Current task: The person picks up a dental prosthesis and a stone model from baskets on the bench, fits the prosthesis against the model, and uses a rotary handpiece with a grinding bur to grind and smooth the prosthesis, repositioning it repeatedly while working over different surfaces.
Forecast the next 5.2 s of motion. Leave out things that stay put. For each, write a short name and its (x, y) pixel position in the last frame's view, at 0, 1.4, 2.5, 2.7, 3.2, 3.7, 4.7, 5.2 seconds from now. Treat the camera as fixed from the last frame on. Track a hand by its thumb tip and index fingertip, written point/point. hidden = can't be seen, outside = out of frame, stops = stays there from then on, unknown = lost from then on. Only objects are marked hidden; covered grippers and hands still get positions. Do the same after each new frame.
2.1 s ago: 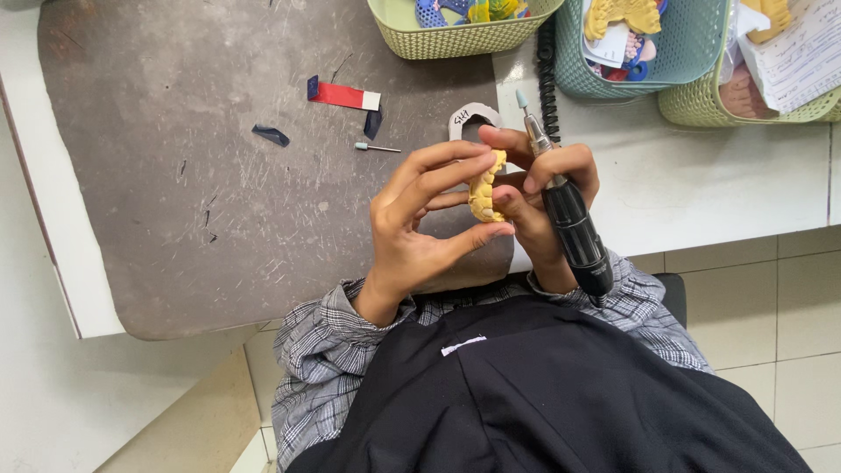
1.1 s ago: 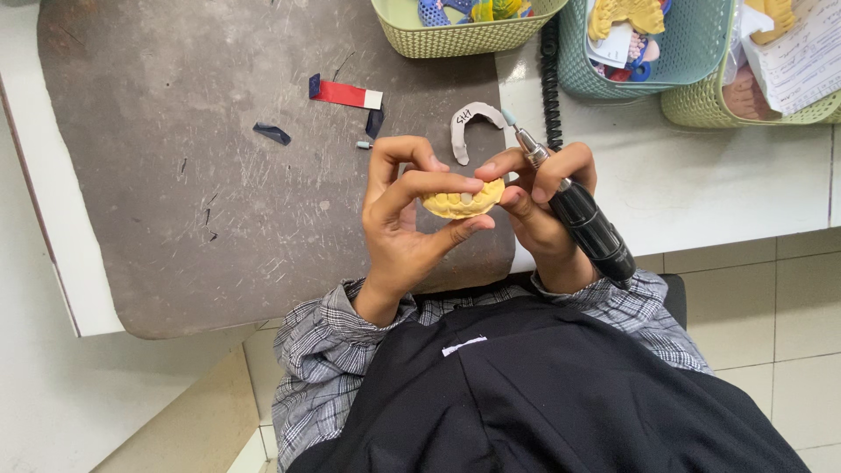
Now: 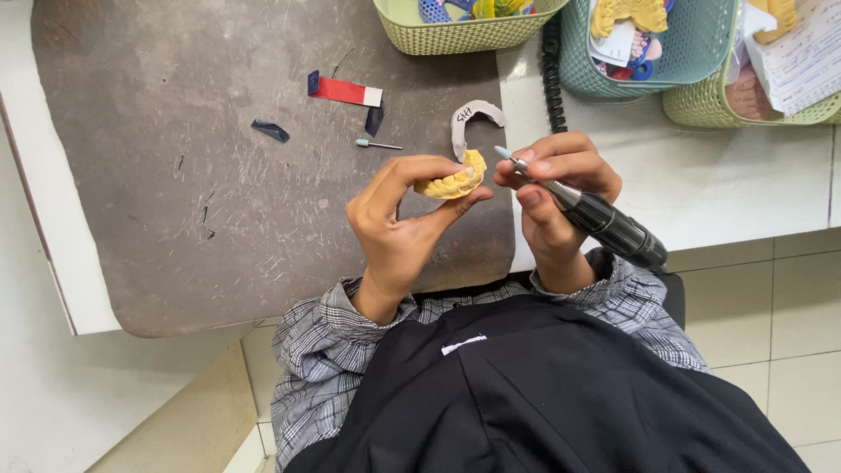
yellow dental stone model: (455, 181) (457, 155) (473, 171) (469, 178) (445, 206) (482, 185) (471, 204) (469, 207)
black rotary handpiece: (598, 219) (601, 239) (594, 242) (594, 234) (570, 243) (584, 217) (581, 221) (579, 223)
left hand: (483, 193)/(450, 167) (470, 177)/(460, 160) (479, 196)/(461, 189) (480, 200)/(457, 196) (469, 219)/(462, 217) (498, 231)/(496, 223) (485, 209)/(471, 177) (483, 210)/(476, 181)
right hand: (528, 182)/(534, 164) (521, 186)/(552, 179) (537, 218)/(561, 195) (547, 220)/(563, 188) (498, 256)/(517, 209) (523, 220)/(544, 176) (521, 214)/(541, 180) (521, 226)/(542, 186)

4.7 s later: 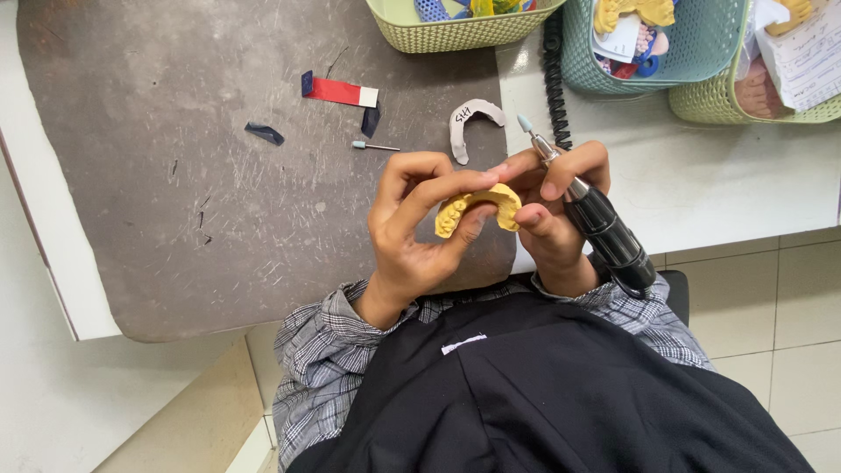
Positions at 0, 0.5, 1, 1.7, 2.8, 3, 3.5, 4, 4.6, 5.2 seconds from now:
yellow dental stone model: (477, 204) (475, 208) (459, 196) (454, 201) (462, 211) stops
black rotary handpiece: (595, 221) (593, 223) (586, 228) (585, 256) (601, 246) (600, 246) (596, 248) (596, 249) (601, 241) (599, 236)
left hand: (492, 210)/(477, 176) (490, 210)/(482, 180) (479, 203)/(460, 166) (474, 200)/(449, 175) (468, 198)/(459, 178) (468, 197)/(457, 179) (471, 203)/(456, 182) (472, 202)/(453, 180) (464, 200)/(456, 184) (470, 204)/(448, 186)
right hand: (531, 214)/(552, 177) (530, 227)/(552, 184) (505, 212)/(541, 184) (514, 221)/(529, 202) (520, 211)/(540, 197) (519, 209)/(537, 196) (511, 215)/(532, 201) (509, 215)/(531, 202) (525, 209)/(542, 195) (535, 220)/(547, 198)

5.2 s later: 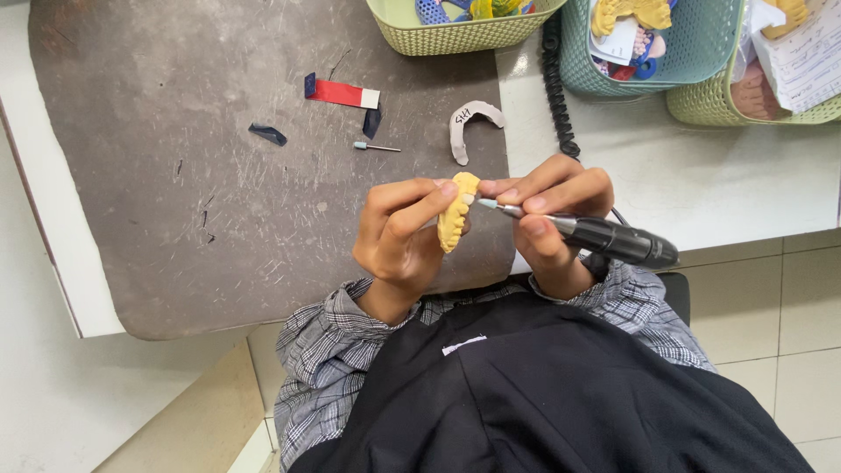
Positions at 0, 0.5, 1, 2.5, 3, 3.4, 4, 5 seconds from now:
yellow dental stone model: (456, 212) (452, 187) (451, 182) (466, 164) (466, 158) stops
black rotary handpiece: (594, 234) (600, 227) (598, 224) (581, 226) (583, 218) (582, 211) (570, 226) (582, 219)
small tooth-colored dental crown: (468, 198) (461, 184) (454, 170) hidden hidden hidden hidden hidden
left hand: (468, 202)/(446, 185) (462, 185)/(443, 167) (457, 180)/(447, 157) (486, 199)/(465, 138) (482, 190)/(473, 135) (480, 188)/(476, 130) (469, 183)/(468, 135) (476, 183)/(478, 121)
right hand: (532, 218)/(543, 196) (539, 209)/(549, 188) (539, 200)/(547, 181) (487, 186)/(524, 176) (486, 184)/(527, 172) (486, 184)/(524, 173) (475, 183)/(509, 172) (484, 177)/(522, 171)

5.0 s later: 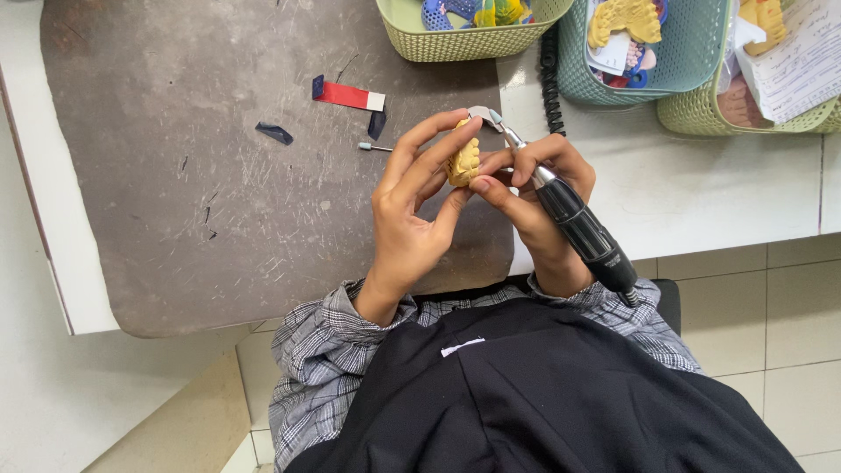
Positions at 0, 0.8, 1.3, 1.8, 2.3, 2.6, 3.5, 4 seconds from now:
yellow dental stone model: (463, 155) (459, 157) (442, 160) (437, 177) stops
black rotary handpiece: (576, 221) (562, 225) (570, 217) (585, 201) (586, 204) (593, 224) (592, 234) (591, 235)
small tooth-colored dental crown: hidden hidden (476, 167) (481, 171) (481, 187) (471, 184) stops
left hand: (473, 184)/(475, 124) (467, 185)/(470, 135) (460, 185)/(442, 130) (462, 182)/(461, 163) (472, 193)/(468, 173) stops
right hand: (481, 179)/(518, 174) (470, 185)/(511, 176) (485, 167)/(520, 162) (491, 174)/(521, 158) (493, 180)/(517, 175) (552, 191)/(517, 176) (507, 200)/(528, 187) (501, 199)/(526, 185)

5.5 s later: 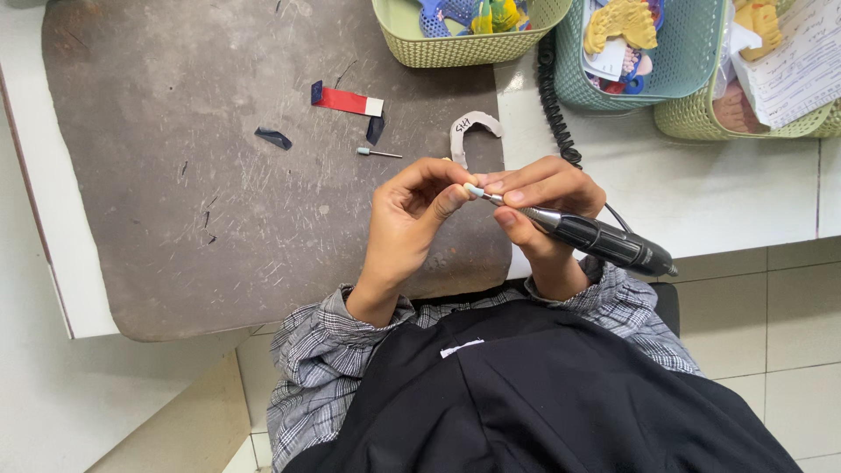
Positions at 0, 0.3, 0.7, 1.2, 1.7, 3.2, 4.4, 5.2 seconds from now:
left hand: (462, 191)/(466, 178) (462, 190)/(466, 177) (463, 194)/(463, 183) (462, 191)/(464, 178) (466, 191)/(460, 176) (465, 182)/(456, 164) (473, 187)/(452, 182) (473, 190)/(451, 185)

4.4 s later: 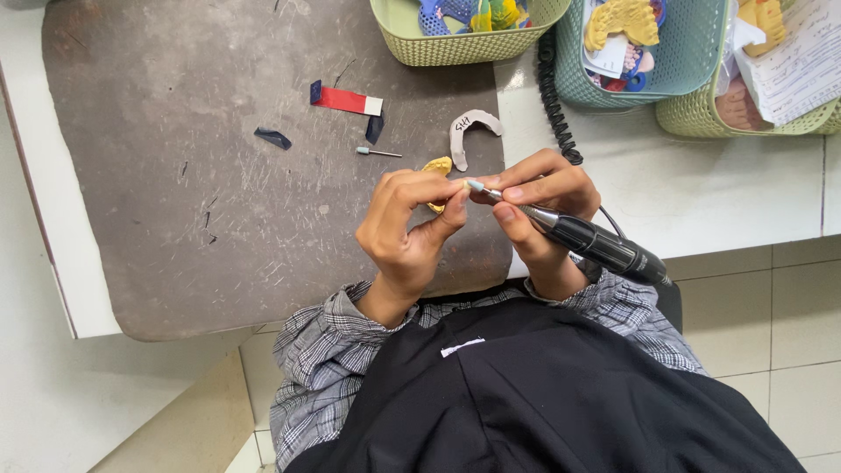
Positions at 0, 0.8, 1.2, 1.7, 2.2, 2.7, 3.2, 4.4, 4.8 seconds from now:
black rotary handpiece: (585, 239) (582, 238) (580, 232) (578, 237) (585, 223) (589, 222) (590, 223) (584, 233) (578, 234)

